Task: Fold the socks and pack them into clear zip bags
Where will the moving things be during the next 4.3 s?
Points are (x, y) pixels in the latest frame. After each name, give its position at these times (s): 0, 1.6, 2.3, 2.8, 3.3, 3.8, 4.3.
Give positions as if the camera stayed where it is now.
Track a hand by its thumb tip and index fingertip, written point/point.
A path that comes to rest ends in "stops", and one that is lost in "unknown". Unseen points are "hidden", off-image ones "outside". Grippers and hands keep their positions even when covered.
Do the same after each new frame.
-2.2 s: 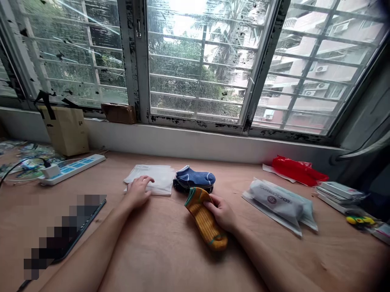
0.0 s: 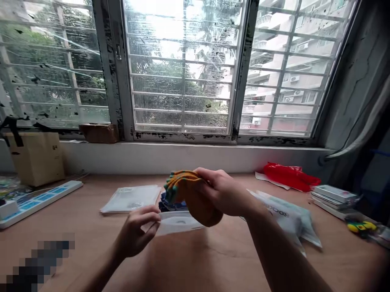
mustard yellow socks with green cuffs: (194, 196) (168, 216) (192, 205) (173, 199) (172, 209) (178, 208) hidden
frosted clear zip bag: (177, 222) (161, 245) (175, 209) (163, 203) (167, 213) (174, 212) (178, 214)
left hand: (159, 218)/(160, 227) (169, 227)/(164, 220) (171, 190)/(175, 182) (166, 176)/(165, 178) (174, 186)/(174, 190) (178, 189)/(180, 190) (182, 187)/(182, 191)
right hand: (196, 183)/(190, 186) (183, 206)/(167, 202) (195, 206)/(194, 202) (178, 199)/(184, 197) (180, 206)/(186, 208) (176, 212)/(191, 208) unknown

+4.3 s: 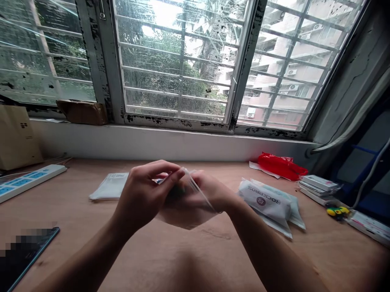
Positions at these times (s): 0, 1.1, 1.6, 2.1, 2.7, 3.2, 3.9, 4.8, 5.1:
mustard yellow socks with green cuffs: hidden (171, 205) (172, 193) (182, 189) (247, 157) (241, 189) (247, 191) stops
frosted clear zip bag: (186, 203) (180, 203) (179, 187) (185, 186) (246, 156) (240, 189) (246, 191) stops
blue ribbed socks with white trim: (170, 188) (170, 188) (170, 188) (170, 188) (170, 188) (170, 188) (169, 188) (165, 194) (173, 220)
left hand: (186, 174)/(185, 178) (174, 165)/(171, 170) (154, 153)/(151, 158) unknown

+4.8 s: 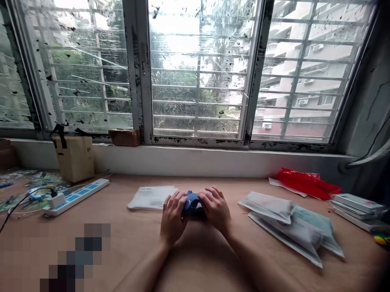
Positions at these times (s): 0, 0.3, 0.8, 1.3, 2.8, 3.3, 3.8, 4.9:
blue ribbed socks with white trim: (193, 203) (202, 225) (207, 229) (208, 239) (213, 248) (210, 245) (197, 251) (221, 240)
frosted clear zip bag: (151, 197) (151, 197) (151, 197) (151, 197) (155, 197) (155, 195) (177, 187) (207, 206)
left hand: (187, 211)/(190, 199) (197, 223)/(193, 217) (193, 213)/(189, 213) (201, 224)/(197, 214) (154, 213)/(160, 205) (148, 199)/(152, 198) (169, 207)/(178, 202) (182, 212)/(187, 216)
right hand: (202, 200)/(197, 197) (211, 222)/(206, 214) (217, 229)/(213, 225) (211, 237)/(207, 225) (211, 236)/(211, 240) (210, 239)/(210, 241) (212, 246)/(200, 245) (217, 231)/(211, 225)

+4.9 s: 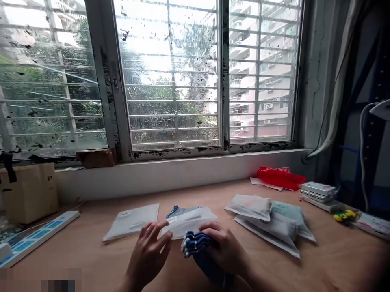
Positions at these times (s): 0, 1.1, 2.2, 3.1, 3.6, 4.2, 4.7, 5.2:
blue ribbed socks with white trim: (206, 256) (213, 204) (208, 182) (203, 208) (204, 214) (191, 212) stops
frosted clear zip bag: (189, 222) hidden (219, 236) (191, 228) (191, 223) (182, 217) (182, 218) (183, 214)
right hand: (205, 246)/(198, 241) (205, 193)/(209, 197) (210, 175)/(209, 175) (208, 208)/(203, 201) (203, 205)/(196, 202) (189, 217)/(188, 205) (185, 210)/(183, 204) (188, 211)/(182, 200)

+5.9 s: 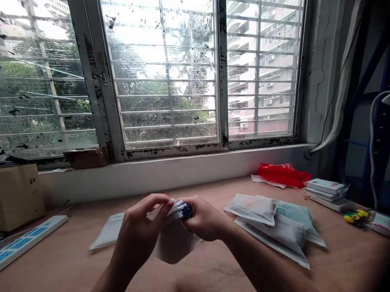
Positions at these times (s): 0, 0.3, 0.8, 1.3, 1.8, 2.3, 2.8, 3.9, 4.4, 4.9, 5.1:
blue ribbed socks with white trim: (177, 228) (177, 231) (175, 235) (175, 241) (175, 247) (182, 251) (180, 256) (169, 237) (174, 258) (138, 226) (170, 233)
frosted clear zip bag: (175, 235) (176, 237) (177, 238) (179, 243) (179, 249) (185, 249) (184, 253) (173, 232) (179, 252) (146, 219) (172, 227)
left hand: (173, 203)/(172, 206) (174, 204)/(172, 207) (177, 214)/(179, 215) (178, 214)/(180, 216) (176, 209)/(175, 212) (176, 208)/(173, 210) (173, 206)/(170, 207) (166, 200)/(163, 204) (176, 206)/(176, 210) (115, 190)/(116, 189) (167, 209)/(166, 202)
right hand: (181, 224)/(179, 224) (172, 225)/(181, 227) (167, 233)/(180, 233) unknown

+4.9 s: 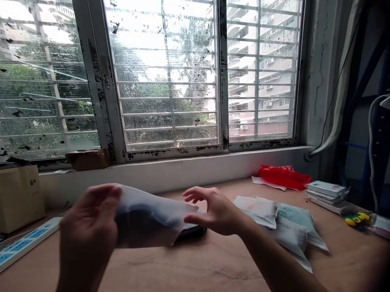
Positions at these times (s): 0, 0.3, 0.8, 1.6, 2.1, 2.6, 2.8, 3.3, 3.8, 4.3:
blue ribbed socks with white trim: (146, 225) (178, 232) (179, 218) (263, 210) (260, 210) (271, 212) stops
frosted clear zip bag: (154, 219) (179, 226) (179, 216) (261, 209) (260, 209) (272, 213) stops
gray socks with dark trim: hidden hidden hidden (172, 229) (172, 229) (172, 229) (172, 229) (182, 223) (188, 220) (194, 212)
left hand: (120, 191)/(121, 190) (171, 210)/(170, 204) (177, 223)/(176, 213) (165, 210)/(161, 198) (167, 211)/(166, 202) (159, 205)/(162, 205) (163, 207)/(166, 206) (177, 208)/(178, 211) (180, 231)/(183, 219) (176, 215)/(179, 208)
right hand: (184, 223)/(182, 201) (186, 236)/(188, 233) (190, 229)/(191, 224) (267, 215)/(264, 203) (251, 212)/(251, 198) (225, 211)/(227, 194) (199, 228)/(194, 212) (200, 232)/(191, 218) (198, 220)/(191, 214) (201, 210)/(195, 205)

